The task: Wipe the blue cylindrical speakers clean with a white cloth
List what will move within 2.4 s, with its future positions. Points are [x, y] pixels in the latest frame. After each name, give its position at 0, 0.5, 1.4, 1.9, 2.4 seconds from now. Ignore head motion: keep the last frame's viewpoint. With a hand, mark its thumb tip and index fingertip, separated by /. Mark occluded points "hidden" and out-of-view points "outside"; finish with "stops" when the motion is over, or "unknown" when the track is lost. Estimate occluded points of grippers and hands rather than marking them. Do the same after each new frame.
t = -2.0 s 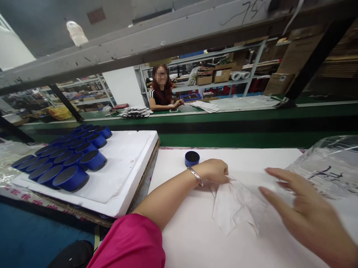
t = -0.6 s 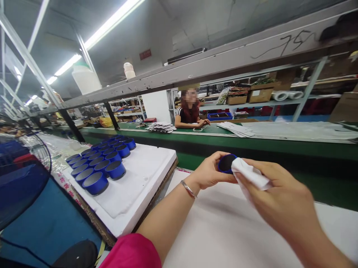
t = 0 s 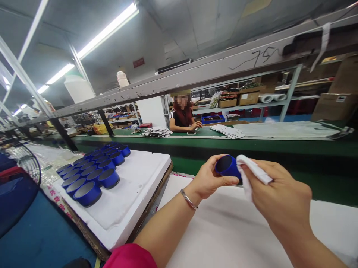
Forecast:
left hand: [247, 188]/[227, 158] [234, 169]/[234, 158] [225, 157]/[230, 156] unknown
right hand: [238, 163]/[235, 160] [239, 160]/[244, 158] [242, 157]/[245, 159] unknown

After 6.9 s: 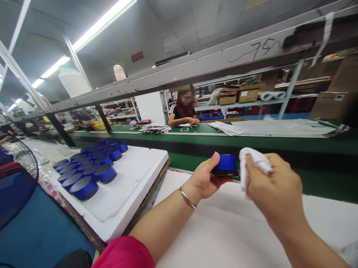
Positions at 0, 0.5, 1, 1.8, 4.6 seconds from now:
blue cylindrical speaker: [225, 165] [231, 166] [233, 171] [225, 167] [228, 165]
white cloth: [252, 163] [258, 166] [259, 164] [261, 179] [249, 175]
left hand: [223, 147]/[230, 159] [220, 147]/[235, 157] [230, 154]/[234, 159] [221, 142]/[226, 159] [217, 153]/[223, 150]
right hand: [239, 158]/[249, 165] [247, 155]/[255, 168] [247, 154]/[255, 166] [247, 175]/[248, 172] [228, 158]/[239, 166]

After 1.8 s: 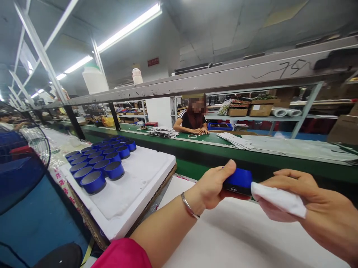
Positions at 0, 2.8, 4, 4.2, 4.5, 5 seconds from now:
blue cylindrical speaker: [238, 182] [243, 181] [260, 190] [253, 183] [245, 178] [257, 185]
white cloth: [278, 201] [264, 195] [294, 189] [300, 188] [273, 186] [297, 186]
left hand: [236, 156]/[239, 173] [236, 167]/[236, 164] [267, 190]/[254, 174] [252, 180]/[252, 173] [248, 172]/[250, 173] [242, 174]/[254, 178]
right hand: [263, 194]/[263, 191] [242, 173]/[252, 183] unknown

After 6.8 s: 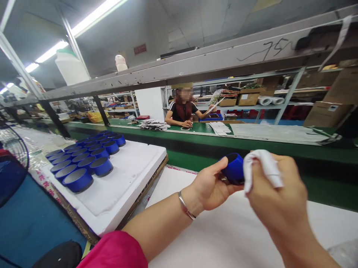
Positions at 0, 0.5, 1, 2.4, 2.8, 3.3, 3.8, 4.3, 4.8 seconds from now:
blue cylindrical speaker: [234, 169] [237, 175] [244, 173] [238, 168] [226, 158] [227, 165] [222, 160] [221, 158] [250, 179]
white cloth: [262, 167] [261, 166] [271, 165] [276, 165] [264, 173] [251, 195] [240, 184] [229, 173] [267, 164]
left hand: [227, 159]/[237, 163] [257, 171]/[243, 170] [235, 160]/[250, 163] [251, 170]/[249, 162] [216, 143]/[230, 152] [219, 149]/[235, 159] [215, 149]/[227, 151] [221, 145]/[221, 157] [248, 162]/[252, 168]
right hand: [245, 159]/[251, 159] [248, 156]/[253, 165] [253, 154]/[262, 158] [267, 151]/[258, 149] [251, 167]/[256, 153] [237, 172]/[229, 164] unknown

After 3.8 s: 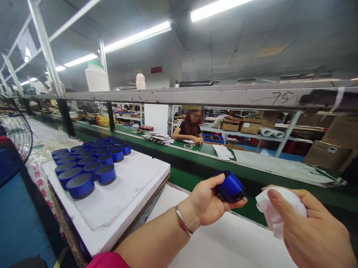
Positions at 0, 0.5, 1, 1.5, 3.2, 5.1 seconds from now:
blue cylindrical speaker: [229, 187] [230, 186] [261, 214] [234, 190] [241, 195] [229, 195]
white cloth: [249, 217] [238, 203] [276, 200] [256, 206] hidden [252, 208]
left hand: [222, 174]/[234, 178] [231, 172]/[229, 184] [260, 196]/[261, 202] [224, 177]/[240, 185] [229, 180]/[245, 188] [230, 171]/[235, 190]

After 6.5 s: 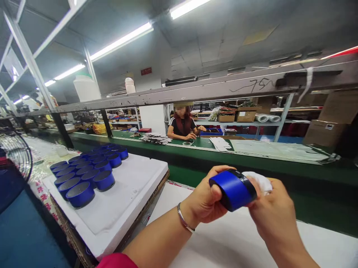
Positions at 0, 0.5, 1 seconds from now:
blue cylindrical speaker: [233, 190] [224, 180] [231, 181]
white cloth: [258, 182] [250, 192] [275, 189]
left hand: [222, 188]/[233, 169] [214, 171]/[231, 171] [213, 165]/[239, 174]
right hand: [245, 173]/[255, 181] [238, 181]/[248, 181] [259, 172]/[264, 180]

